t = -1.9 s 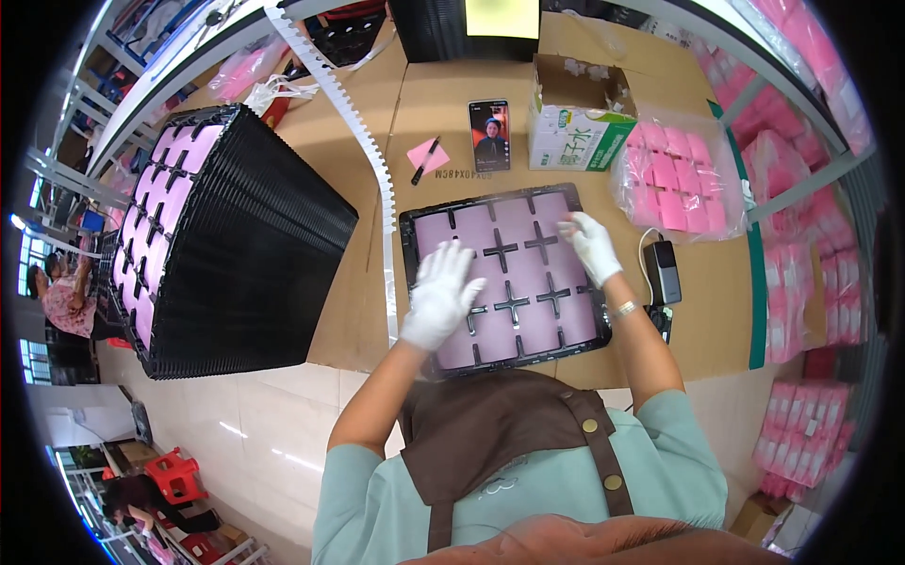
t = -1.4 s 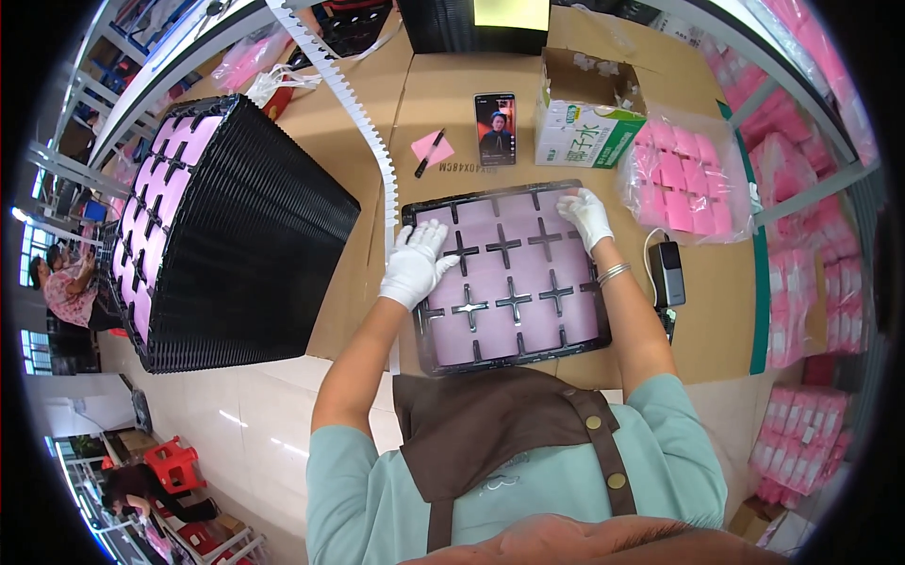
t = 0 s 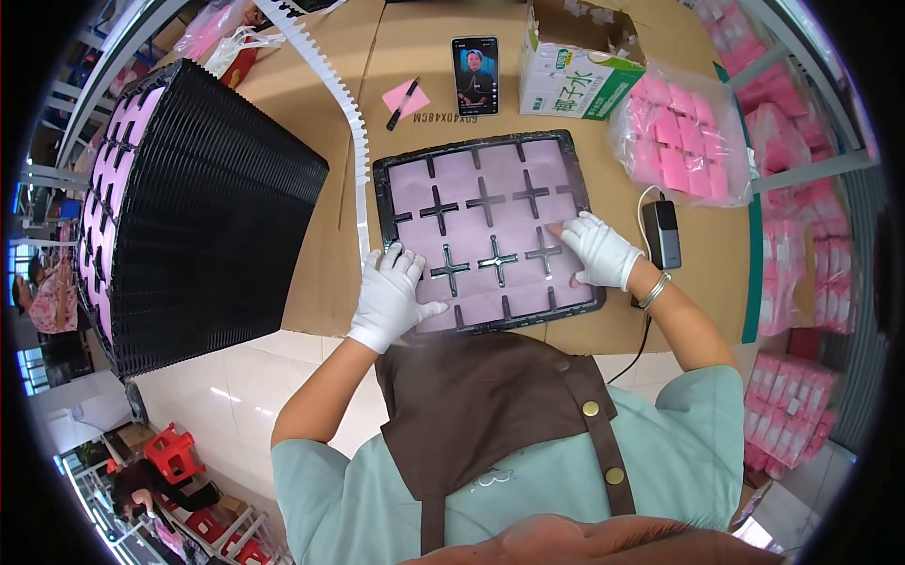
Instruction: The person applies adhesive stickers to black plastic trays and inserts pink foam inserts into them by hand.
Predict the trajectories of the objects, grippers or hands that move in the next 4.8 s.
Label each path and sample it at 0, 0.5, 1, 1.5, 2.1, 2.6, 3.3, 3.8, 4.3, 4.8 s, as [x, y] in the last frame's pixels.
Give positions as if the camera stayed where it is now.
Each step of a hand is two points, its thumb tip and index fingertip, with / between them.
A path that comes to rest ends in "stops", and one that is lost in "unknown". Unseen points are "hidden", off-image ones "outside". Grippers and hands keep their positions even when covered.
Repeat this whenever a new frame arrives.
black plastic tray: [489, 233] [489, 233] [494, 234] [472, 227] [114, 207] [116, 200] [123, 193] stops
pink foam insert: [489, 233] [489, 236] [494, 234] [475, 227] [114, 203] [114, 199] stops
white sticker strip: [353, 120] [353, 120] [353, 120] [353, 120] [353, 120] [353, 120] [293, 119] [181, 179] stops
left hand: [441, 299]/[419, 266] [436, 309]/[415, 261] [420, 302]/[391, 284] [386, 332]/[360, 310] [104, 329]/[105, 332] [105, 327]/[105, 316] [338, 232]/[323, 224] [343, 220]/[343, 212] [335, 219]/[346, 218] [323, 227]/[334, 226]
right hand: [574, 276]/[557, 227] [577, 282]/[558, 218] [606, 229]/[612, 226] [633, 213]/[624, 217] [529, 207]/[525, 206] [392, 147]/[394, 134] [346, 157]/[349, 152] [361, 241]/[363, 234] [386, 227]/[392, 224] [424, 186]/[424, 169]

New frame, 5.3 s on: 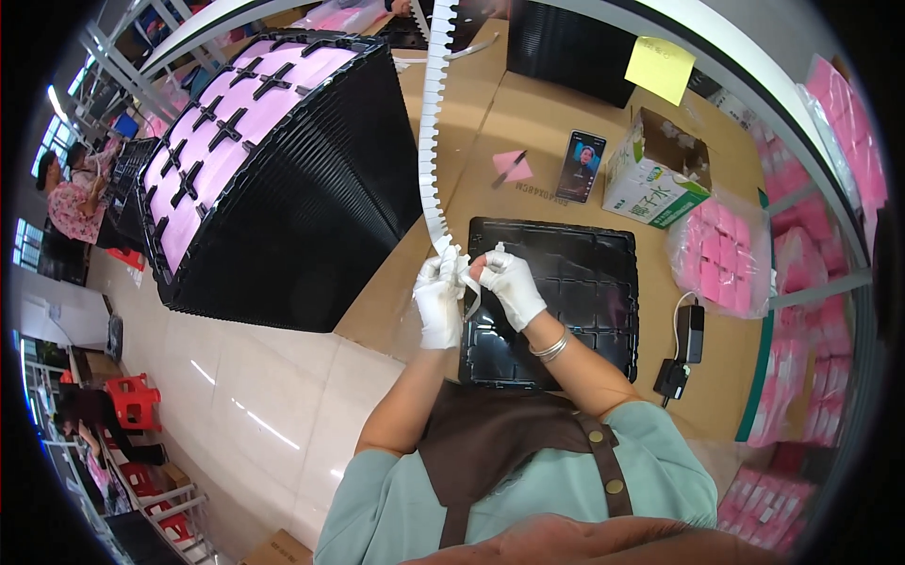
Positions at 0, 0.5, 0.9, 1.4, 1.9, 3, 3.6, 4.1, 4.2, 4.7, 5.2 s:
white sticker strip: [428, 155] [420, 176] [423, 182] [492, 141] [483, 140] [438, 153] [475, 150] [426, 140] [426, 136] [430, 146] [456, 144]
left hand: [448, 252]/[455, 251] [436, 238]/[440, 238] [449, 244]/[452, 244] [484, 234]/[495, 243] [470, 228]/[477, 236] [422, 237]/[433, 242] [477, 242]/[485, 245] [442, 229]/[446, 227] [442, 233]/[446, 231] [468, 232]/[473, 233] [471, 225]/[479, 227]
right hand: [470, 271]/[472, 269] [501, 339]/[503, 336] [490, 335]/[497, 326] [505, 273]/[508, 273] [610, 251]/[616, 250] [600, 222]/[601, 222] [494, 268]/[495, 263] [539, 239]/[542, 235] [539, 248]/[544, 242] [510, 243]/[512, 235] [540, 256]/[544, 253]

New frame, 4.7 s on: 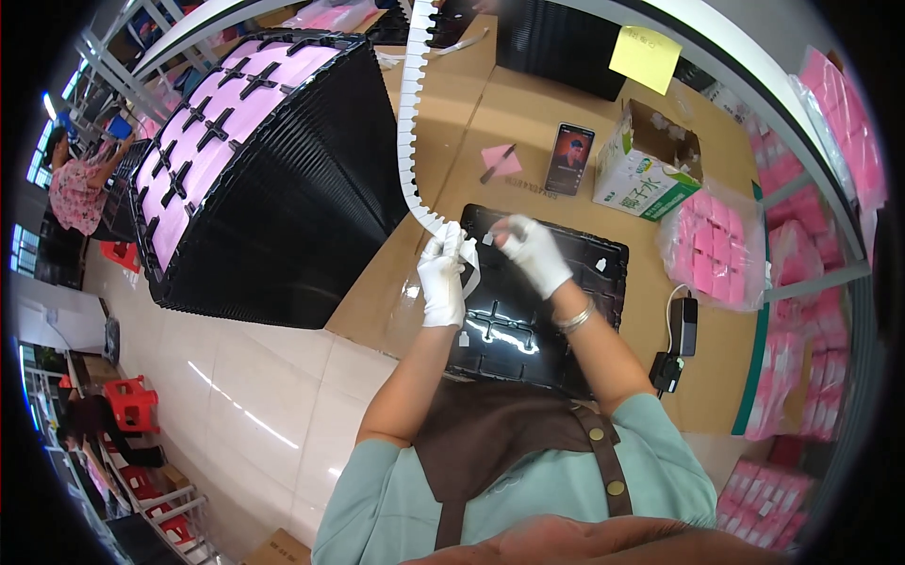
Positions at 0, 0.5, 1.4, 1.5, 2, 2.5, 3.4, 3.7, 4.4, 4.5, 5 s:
white sticker strip: [407, 141] [417, 136] [424, 139] [433, 139] [413, 150] [413, 155] [432, 145] [433, 145] [456, 137] [458, 135] [440, 156]
left hand: [456, 227]/[461, 229] [458, 221]/[466, 222] [477, 227]/[482, 229] [483, 232]/[487, 232] [456, 212]/[465, 215] [449, 225]/[455, 223] [464, 217]/[471, 216] [465, 218]/[471, 220] [494, 233]/[499, 239] [494, 230]/[498, 235] [447, 284]/[438, 266]
right hand: [498, 238]/[501, 230] [528, 250]/[533, 247] [498, 249]/[499, 242] [494, 247]/[494, 242] [516, 297]/[519, 294] [507, 340]/[510, 336] [533, 279]/[537, 278] [549, 358]/[553, 354] [503, 250]/[504, 243] [503, 260]/[503, 254] [587, 365]/[589, 362]

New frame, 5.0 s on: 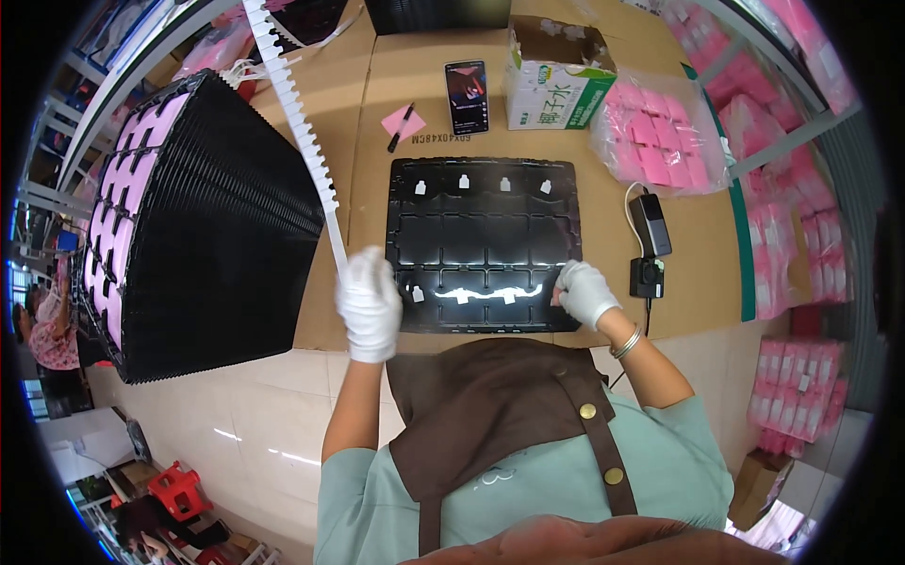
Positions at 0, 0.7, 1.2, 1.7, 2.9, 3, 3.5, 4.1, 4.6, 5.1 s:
white sticker strip: [310, 148] [317, 185] stops
left hand: [379, 265]/[363, 251] [406, 306]/[386, 291] [410, 313]/[390, 297] [410, 314]/[390, 298] [415, 315]/[395, 301] [416, 315]/[396, 301] [416, 315]/[396, 301] [418, 316]/[397, 301] stops
right hand: [559, 296]/[560, 293] [563, 268]/[560, 269] [563, 274]/[563, 274] [566, 274]/[564, 274] [524, 280]/[522, 279] [523, 281]/[523, 280] [528, 282]/[529, 279] [525, 282]/[525, 280] [524, 276]/[522, 279] [487, 293]/[488, 289]

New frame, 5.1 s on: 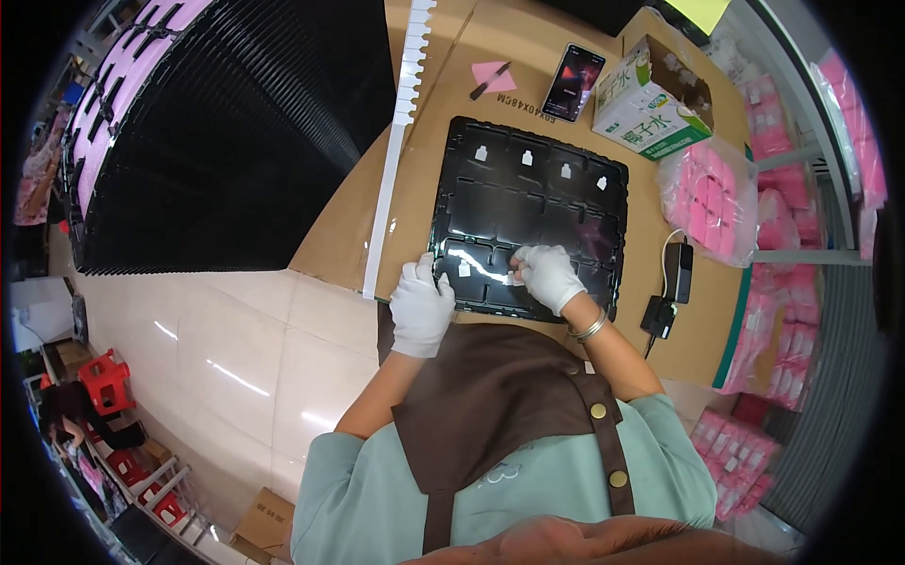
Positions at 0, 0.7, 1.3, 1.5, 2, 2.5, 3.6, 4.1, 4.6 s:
right hand: [516, 276]/[517, 272] [516, 270]/[514, 274] [470, 267]/[475, 264] [479, 271]/[480, 268] [684, 94]/[689, 84] [612, 192]/[606, 187] [573, 176]/[572, 177] [578, 180]/[574, 181] [539, 166]/[539, 165]

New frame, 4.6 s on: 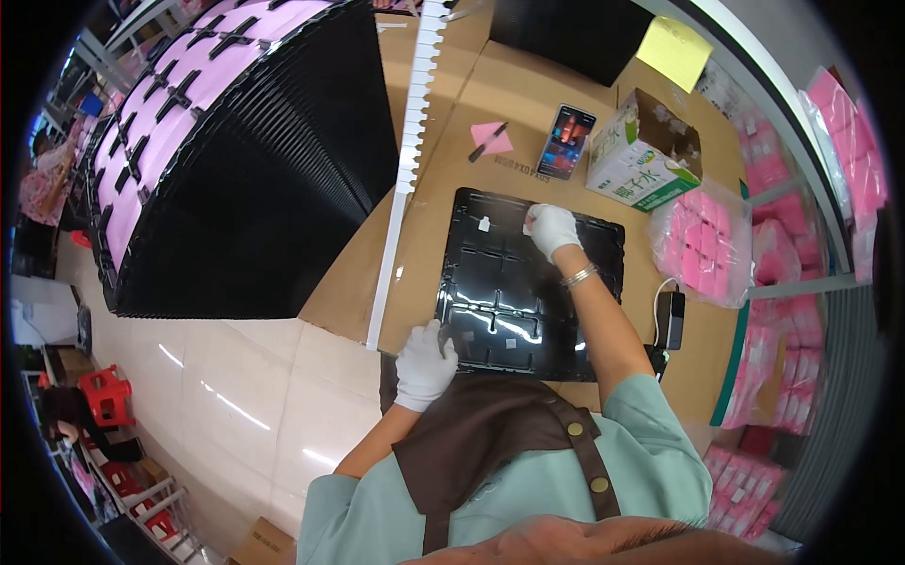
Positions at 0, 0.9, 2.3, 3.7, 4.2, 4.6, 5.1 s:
pink foam insert: [700, 246] [700, 246] [701, 230] [662, 250] [566, 219] [531, 269] [520, 283]
left hand: [448, 342]/[433, 322] [448, 341]/[434, 321] [440, 341]/[424, 321] [644, 237]/[638, 245] [506, 227]/[502, 215] [477, 272]/[472, 269] [453, 324]/[431, 297]
right hand: [533, 223]/[533, 223] [496, 219]/[496, 218] [706, 164]/[704, 165] [710, 296]/[698, 283] [624, 269]/[618, 260] [589, 308]/[586, 306] [592, 335]/[600, 324]

